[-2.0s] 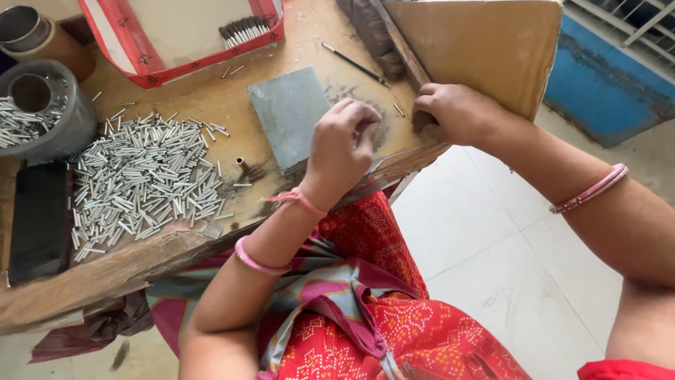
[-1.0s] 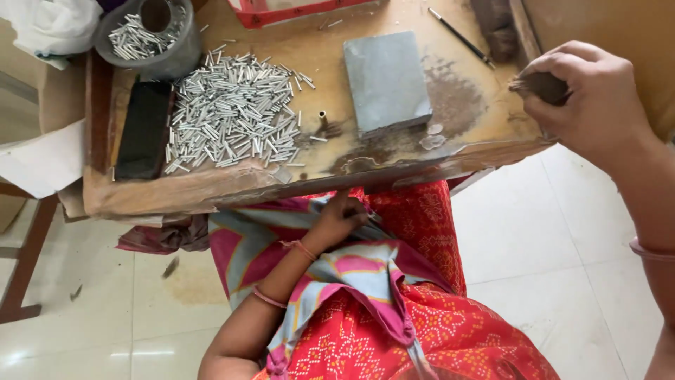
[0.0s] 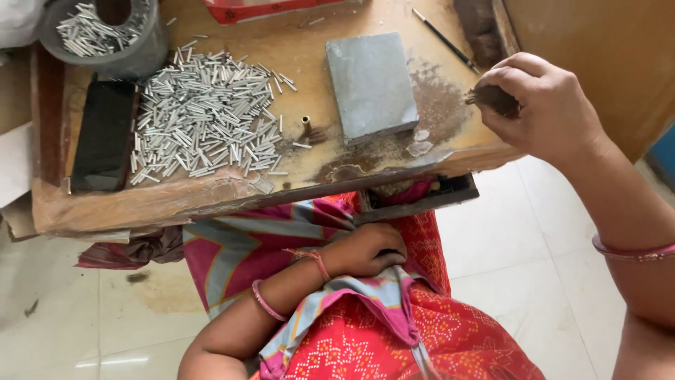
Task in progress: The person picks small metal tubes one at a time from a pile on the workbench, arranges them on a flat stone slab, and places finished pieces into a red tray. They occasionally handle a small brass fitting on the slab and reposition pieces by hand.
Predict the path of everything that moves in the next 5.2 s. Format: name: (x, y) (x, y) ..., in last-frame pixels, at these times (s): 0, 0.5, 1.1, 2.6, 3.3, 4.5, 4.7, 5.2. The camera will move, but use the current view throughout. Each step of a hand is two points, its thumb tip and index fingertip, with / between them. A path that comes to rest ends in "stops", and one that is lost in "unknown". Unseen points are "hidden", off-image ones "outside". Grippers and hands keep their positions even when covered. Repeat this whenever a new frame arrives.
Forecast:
bundle of brown brush hair: (494, 99) (397, 91) (421, 50) (380, 72) (365, 67) (318, 79) (330, 97) (302, 105)
left hand: (399, 258)/(405, 253) (389, 235)/(392, 228) (355, 90)/(346, 86) (305, 147)/(300, 138) (324, 145)/(330, 134) (314, 93)/(317, 65) (294, 99)/(287, 62) (206, 107)/(194, 87)
right hand: (480, 104)/(486, 87) (397, 105)/(391, 80) (421, 62)/(422, 40) (379, 86)/(376, 63) (367, 79)/(364, 56) (331, 100)/(328, 73) (332, 111)/(327, 72) (298, 120)/(326, 102)

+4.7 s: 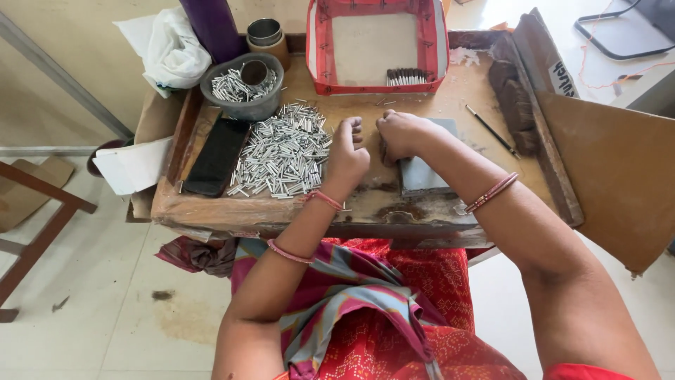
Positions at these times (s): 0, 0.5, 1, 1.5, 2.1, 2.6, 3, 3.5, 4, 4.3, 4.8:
bundle of brown brush hair: (387, 154) (364, 157) (360, 150) (365, 143) (379, 160) (389, 184) (390, 173) (391, 179) (391, 178) (391, 170) (387, 171)
left hand: (359, 150)/(360, 123) (301, 142)/(299, 127) (304, 140)/(305, 129) (305, 136)/(305, 128) (320, 141)/(321, 136) (379, 137)/(388, 136) (381, 120)/(394, 129) (376, 162)/(383, 151) (388, 177)/(390, 171) (380, 142)/(379, 143) (382, 112)/(395, 114)
right hand: (387, 165)/(387, 135) (358, 167)/(383, 157) (384, 138)/(346, 149) (380, 141)/(355, 152) (379, 161)/(385, 154) (392, 180)/(393, 176) (394, 183)/(389, 156) (395, 176)/(397, 166) (405, 126)/(404, 114) (389, 148)/(389, 140) (387, 145)/(384, 139)

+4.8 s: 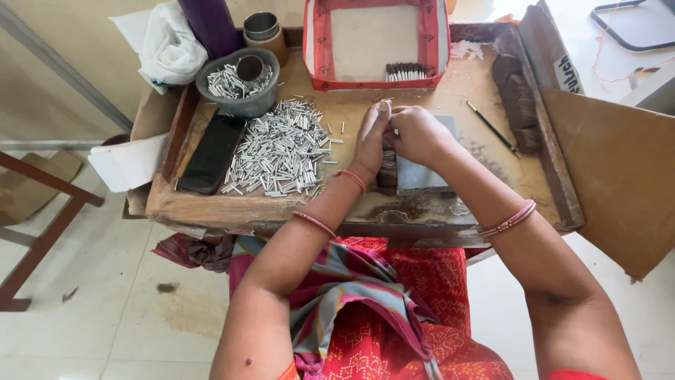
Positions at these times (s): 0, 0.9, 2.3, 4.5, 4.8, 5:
bundle of brown brush hair: (388, 165) (398, 142) stops
left hand: (383, 103)/(397, 105) (382, 157)/(376, 133) (386, 196)/(388, 155) unknown
right hand: (387, 138)/(385, 132) (422, 198)/(420, 191) (426, 166)/(425, 158) unknown

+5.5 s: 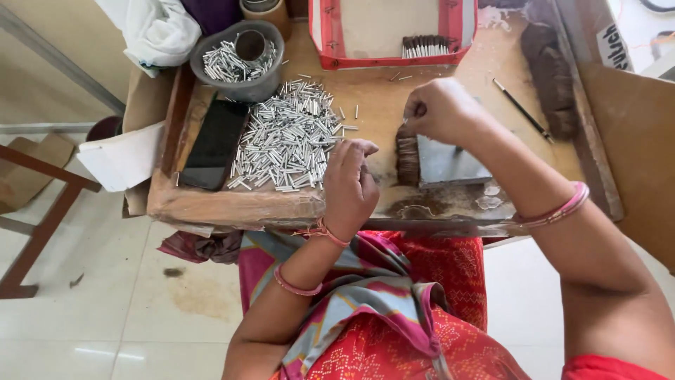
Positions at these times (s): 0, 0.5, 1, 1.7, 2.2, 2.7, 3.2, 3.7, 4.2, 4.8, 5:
left hand: (359, 162)/(370, 146) (363, 169)/(375, 156) (362, 174)/(374, 158) (362, 176)/(375, 158) (373, 176)/(382, 162) (441, 214)/(406, 150) (443, 167)/(401, 113) (446, 242)/(411, 167) (408, 130)/(407, 121) (416, 119)/(413, 111) (410, 119)/(413, 114)
right hand: (411, 120)/(411, 114) (409, 177)/(406, 170) (413, 159)/(411, 151) (406, 131)/(407, 128) (430, 194)/(431, 187) (511, 213)/(518, 213) (511, 217)/(518, 216) (511, 217)/(517, 216) (514, 217)/(520, 215) (515, 216)/(522, 215) (499, 212)/(503, 208)

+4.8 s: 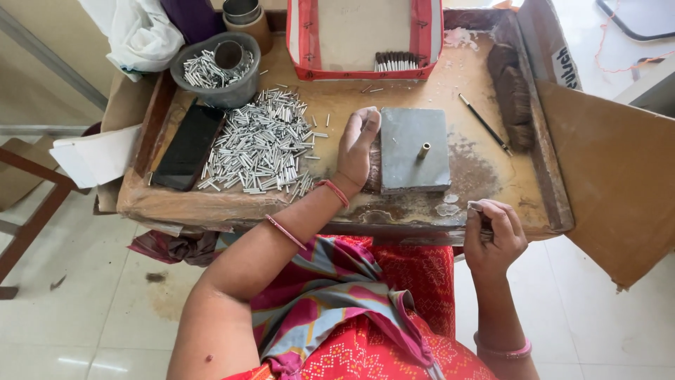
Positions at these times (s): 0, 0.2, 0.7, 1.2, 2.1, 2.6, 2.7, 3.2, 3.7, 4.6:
small tuft of brown hair: hidden hidden hidden hidden (361, 175) (367, 181) (357, 172) (336, 171) (386, 223) (344, 197)
left hand: (375, 116)/(378, 111) (368, 116)/(378, 113) (370, 233)/(345, 178) (354, 198)/(352, 159) (358, 183)/(363, 167) (361, 183)/(362, 174) (357, 180)/(360, 166) (342, 171)/(347, 162) (375, 228)/(383, 215) (337, 200)/(336, 196)
right hand: (473, 206)/(478, 204) (454, 201)/(457, 197) (366, 193)/(368, 177) (369, 191)/(369, 175) (372, 184)/(372, 172) (383, 187)/(386, 179) (382, 203)/(386, 195) (378, 224)/(380, 217) (397, 229)/(394, 224) (377, 201)/(380, 192)

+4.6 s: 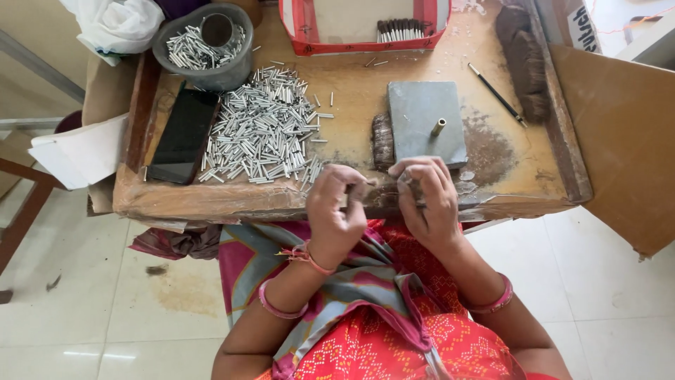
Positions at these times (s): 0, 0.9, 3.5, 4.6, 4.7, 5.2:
small tuft of brown hair: (366, 184) (328, 174) hidden (374, 178) (366, 180) (335, 164)
left hand: (358, 188)/(359, 184) (333, 179)/(327, 172) (334, 193)/(329, 179) (380, 174)/(375, 172) (373, 183)/(369, 180) (346, 161)/(338, 158)
right hand: (400, 185)/(403, 176) (423, 197)/(428, 191) (401, 193)/(407, 190) (432, 208)/(441, 203) (431, 208)/(440, 204) (428, 210)/(436, 205)

